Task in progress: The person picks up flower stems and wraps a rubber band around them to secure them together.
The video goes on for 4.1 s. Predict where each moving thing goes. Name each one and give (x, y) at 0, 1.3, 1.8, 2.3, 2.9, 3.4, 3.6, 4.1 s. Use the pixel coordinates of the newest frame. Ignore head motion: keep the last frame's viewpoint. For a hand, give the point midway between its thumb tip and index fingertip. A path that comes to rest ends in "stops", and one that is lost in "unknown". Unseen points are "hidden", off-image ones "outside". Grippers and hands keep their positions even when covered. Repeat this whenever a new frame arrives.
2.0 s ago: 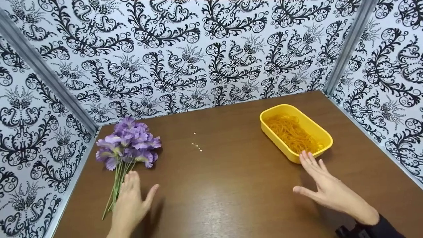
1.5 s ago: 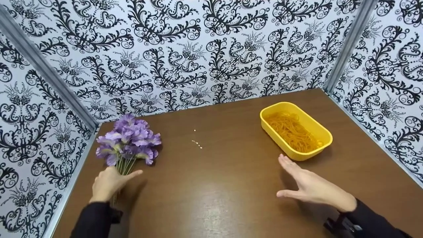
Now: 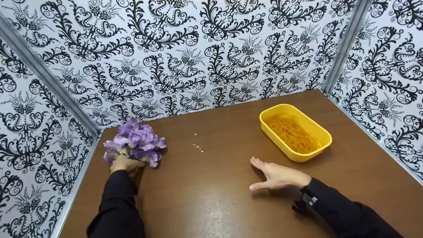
bunch of purple flowers: (133, 151) (157, 146) (183, 148) (187, 152) (182, 154) (180, 155) (181, 155) (174, 152)
left hand: (135, 164) (172, 148) (200, 146) (205, 149) (198, 148) (195, 153) (195, 154) (190, 150)
right hand: (252, 175) (233, 172) (220, 184) (227, 181) (227, 178) (227, 179) (226, 180) (222, 180)

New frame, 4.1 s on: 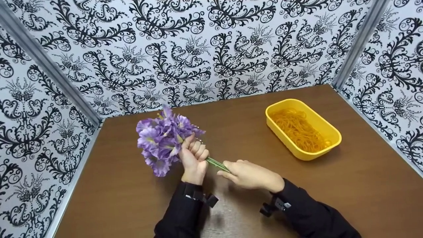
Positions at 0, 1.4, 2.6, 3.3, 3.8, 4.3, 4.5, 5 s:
yellow rubber band: hidden hidden hidden (291, 128) (265, 149) (245, 166) (238, 167) (239, 167)
right hand: (225, 177) (294, 132) (301, 141) (294, 120) (269, 139) (250, 158) (245, 160) (243, 160)

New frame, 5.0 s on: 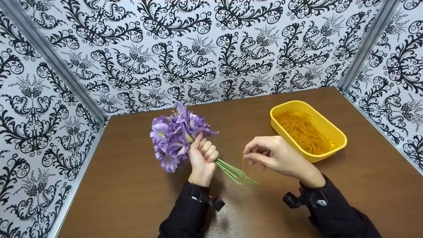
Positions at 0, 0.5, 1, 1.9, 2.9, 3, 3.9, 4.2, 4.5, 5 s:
bunch of purple flowers: (186, 143) (186, 143) (187, 143) (183, 143) (193, 142) (193, 142) (174, 143) (171, 145) (180, 147) (189, 144)
yellow rubber band: (243, 167) (249, 170) (244, 166) (243, 166) (241, 163) (237, 162) (231, 164) (227, 168) (237, 162) (244, 162)
right hand: (247, 160) (254, 165) (249, 159) (252, 162) (241, 152) (240, 151) (233, 175) (231, 183) (246, 160) (243, 151)

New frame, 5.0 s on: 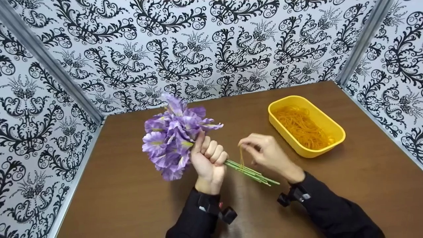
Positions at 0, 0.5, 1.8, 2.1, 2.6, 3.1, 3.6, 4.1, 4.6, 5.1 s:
bunch of purple flowers: (186, 143) (168, 147) (194, 137) (190, 139) (174, 147) (161, 151) (169, 151) (170, 149) (160, 147) (159, 148)
yellow rubber band: (242, 159) (225, 162) (243, 166) (239, 167) (228, 163) (220, 165) (226, 164) (234, 161) (227, 160) (227, 161)
left hand: (202, 144) (184, 143) (212, 146) (207, 144) (191, 144) (181, 146) (189, 148) (194, 148) (182, 145) (179, 144)
right hand: (241, 149) (224, 183) (249, 147) (240, 154) (225, 178) (223, 187) (231, 178) (245, 159) (245, 165) (249, 165)

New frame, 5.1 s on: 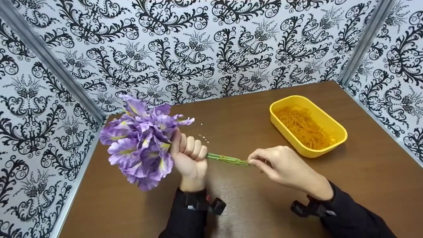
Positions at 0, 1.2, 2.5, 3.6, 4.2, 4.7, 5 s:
bunch of purple flowers: (161, 147) (169, 141) (187, 142) (197, 138) (201, 135) (207, 129) (212, 122)
yellow rubber band: (229, 160) (228, 165) (238, 172) hidden hidden hidden hidden
left hand: (181, 144) (187, 140) (205, 143) (214, 144) (217, 143) (222, 136) (230, 134)
right hand: (250, 165) (250, 172) (242, 172) (241, 181) (243, 179) (242, 174) (244, 168)

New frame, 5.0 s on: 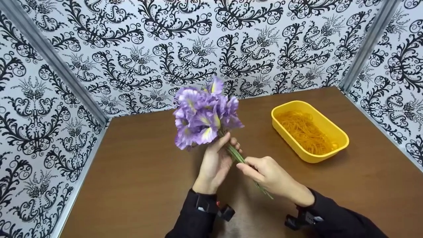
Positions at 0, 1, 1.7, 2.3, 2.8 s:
bunch of purple flowers: (214, 125) (230, 129) (234, 143) stops
left hand: (232, 137) (237, 155) (238, 168) stops
right hand: (245, 172) (243, 175) (245, 186) (245, 193) (244, 194)

